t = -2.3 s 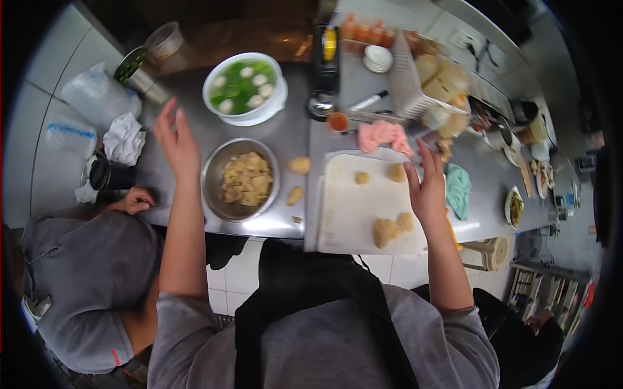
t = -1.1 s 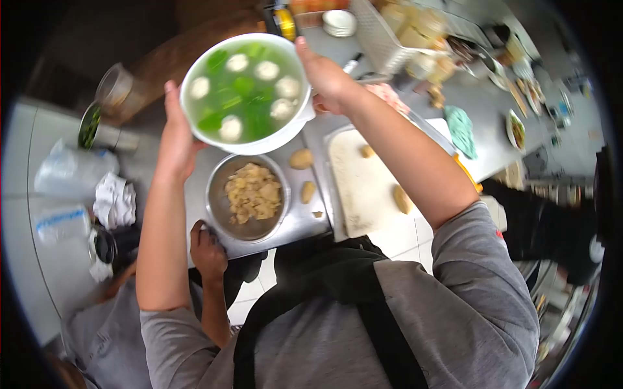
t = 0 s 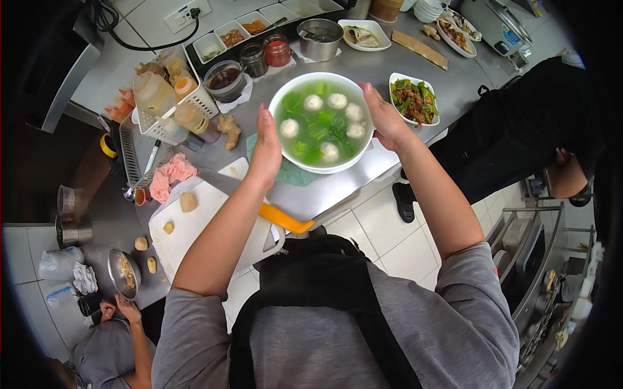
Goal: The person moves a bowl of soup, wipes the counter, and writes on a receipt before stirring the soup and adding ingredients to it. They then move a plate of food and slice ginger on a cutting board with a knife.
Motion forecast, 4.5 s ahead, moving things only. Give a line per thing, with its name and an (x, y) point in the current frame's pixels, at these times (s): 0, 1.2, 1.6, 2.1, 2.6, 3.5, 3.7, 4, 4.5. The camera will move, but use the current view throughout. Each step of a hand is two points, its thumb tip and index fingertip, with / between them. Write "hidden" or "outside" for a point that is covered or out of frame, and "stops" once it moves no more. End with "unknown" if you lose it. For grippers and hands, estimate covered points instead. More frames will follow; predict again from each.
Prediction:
white bowl of meatball soup with underplate: (320, 123) (332, 111) stops
metal tongs: (313, 36) (319, 15) (333, 30) (329, 32) (331, 33) (318, 42) (318, 42) hidden hidden
stack of white paper receipts: hidden hidden hidden (109, 190) (109, 190) (109, 190) (109, 190) (109, 190) (109, 211)
clear ballpoint pen: hidden hidden hidden hidden hidden (115, 201) (115, 201) (115, 201) (115, 220)
left hand: (269, 106)/(270, 104) (277, 130)/(271, 124) (277, 130)/(271, 124) (277, 129)/(271, 124) (277, 131)/(272, 126) (107, 226)/(106, 220) (106, 213)/(106, 207) (106, 218)/(108, 210) (109, 223)/(111, 215)
right hand: (366, 84)/(360, 87) (325, 9)/(329, 1) (356, 31)/(358, 23) (352, 41)/(352, 31) (352, 45)/(351, 30) (352, 109)/(355, 124) (196, 187)/(197, 187) (118, 222)/(117, 221) (118, 210)/(116, 206)

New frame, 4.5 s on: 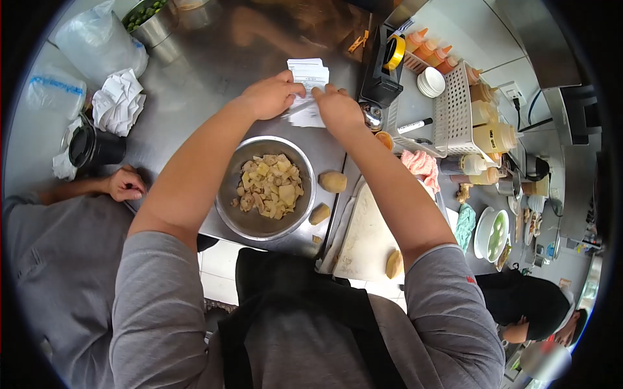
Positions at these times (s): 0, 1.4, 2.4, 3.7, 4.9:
stack of white paper receipts: (308, 90) hidden (271, 83) (261, 79) (263, 80)
clear ballpoint pen: (301, 107) (304, 81) (321, 81) (285, 87) (305, 85)
right hand: (325, 108)/(320, 98) (271, 87)/(283, 96) (298, 65)/(298, 71) (275, 87)/(286, 77) (273, 84)/(279, 94)

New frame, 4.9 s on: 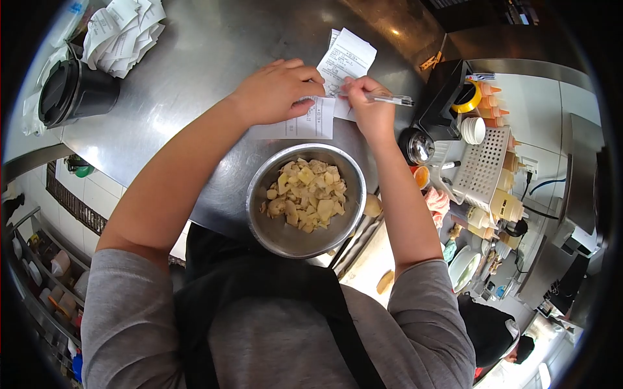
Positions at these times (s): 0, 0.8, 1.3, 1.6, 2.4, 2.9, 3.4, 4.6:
stack of white paper receipts: (343, 70) (349, 68) (351, 73) (357, 74) (368, 105) (368, 105) (368, 105) hidden
long metal spoon: hidden outside outside outside (420, 295) (426, 349) (464, 316) (472, 294)
left hand: (307, 101)/(315, 95) (345, 62)/(339, 37) (355, 71)/(353, 42) (353, 69)/(357, 42) outside (440, 358)/(433, 354) (409, 328)/(417, 321) (452, 263)/(455, 261)
right hand: (347, 77)/(346, 90) (382, 69)/(365, 69) (361, 79)/(366, 74) (364, 79)/(368, 74) (448, 222)/(478, 207) (406, 355)/(417, 346) (450, 320)/(455, 316) (471, 290)/(469, 287)

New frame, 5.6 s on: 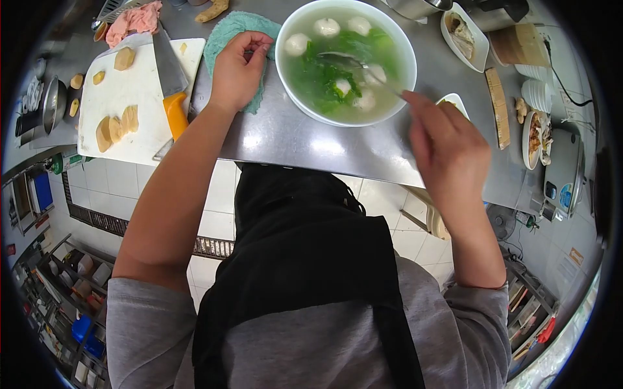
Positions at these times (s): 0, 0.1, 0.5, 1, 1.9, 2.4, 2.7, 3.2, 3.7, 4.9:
long metal spoon: (366, 70) (364, 70) (448, 69) (386, 100) (413, 57) (424, 61) (430, 63) (411, 77) (412, 85) (442, 29)
right hand: (416, 122)/(410, 94) (409, 117)/(403, 92) (481, 111)/(480, 97) (423, 136)/(417, 122) (459, 97)/(442, 88) (478, 40)/(478, 24) (470, 93)/(465, 87) (445, 102)/(440, 94) (448, 106)/(441, 104) (477, 70)/(474, 59)

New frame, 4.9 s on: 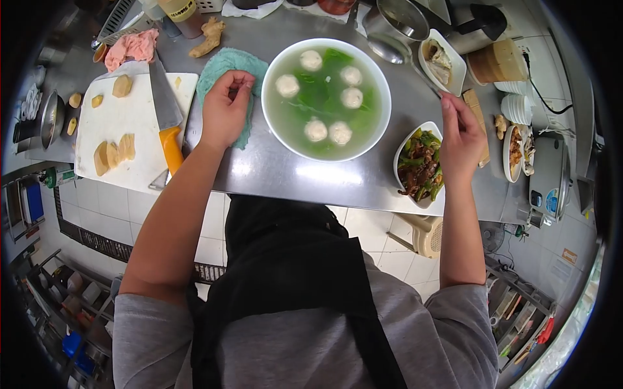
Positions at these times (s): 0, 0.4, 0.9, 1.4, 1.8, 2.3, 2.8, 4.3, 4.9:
long metal spoon: (413, 67) (353, 80) (335, 87) (430, 43) (376, 106) (393, 95) (361, 113) (355, 143) (358, 86)
right hand: (447, 101)/(445, 90) (387, 102)/(386, 95) (387, 100)/(377, 102) (450, 63)/(450, 53) (424, 133)/(421, 127) (422, 133)/(423, 126) (378, 113)/(379, 109) (385, 164)/(385, 152) (376, 99)/(376, 91)

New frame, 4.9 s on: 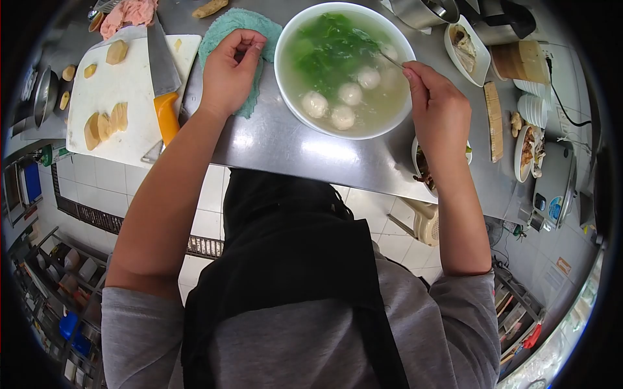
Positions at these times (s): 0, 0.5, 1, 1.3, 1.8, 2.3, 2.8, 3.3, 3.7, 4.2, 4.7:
long metal spoon: (388, 58) (405, 104) (423, 76) (379, 75) (440, 66) (400, 58) (401, 54) (396, 48) (396, 45) (465, 22) (455, 22)
right hand: (407, 74)/(408, 66) (454, 113)/(444, 114) (450, 119)/(449, 100) (413, 114)/(404, 91) (480, 126)/(476, 107) (449, 84)/(430, 75) (450, 80)/(432, 70) (444, 73)/(426, 65) (444, 72)/(427, 62) (484, 45)/(469, 32) (478, 39)/(466, 34)

